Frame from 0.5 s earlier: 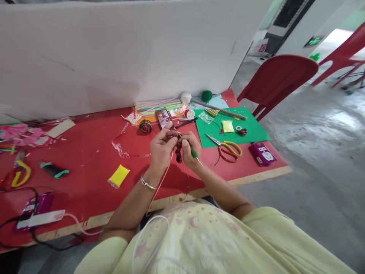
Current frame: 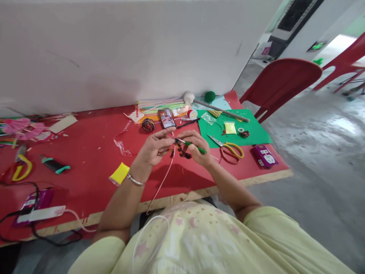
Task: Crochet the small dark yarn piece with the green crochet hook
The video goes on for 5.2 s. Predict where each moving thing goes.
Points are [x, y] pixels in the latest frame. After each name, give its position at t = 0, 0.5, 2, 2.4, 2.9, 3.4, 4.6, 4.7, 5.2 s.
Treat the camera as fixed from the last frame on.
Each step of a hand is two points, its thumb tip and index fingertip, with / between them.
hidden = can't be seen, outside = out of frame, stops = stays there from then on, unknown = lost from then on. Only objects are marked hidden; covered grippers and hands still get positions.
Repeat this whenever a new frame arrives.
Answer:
green crochet hook: [193, 146] [199, 150] [205, 143] [206, 144] [206, 144] [207, 152] [192, 146] [193, 146] [199, 149]
small dark multicolored yarn piece: [181, 149] [175, 151] [179, 149] [179, 150] [177, 150] [176, 150] [174, 152] stops
right hand: [189, 148]/[181, 146] [189, 152]/[183, 147] [197, 139]/[190, 148] [197, 137]/[191, 144] [198, 138]/[191, 145] [194, 146]/[189, 148] [189, 146]/[179, 147] [190, 148]/[180, 147] [191, 155]/[184, 147]

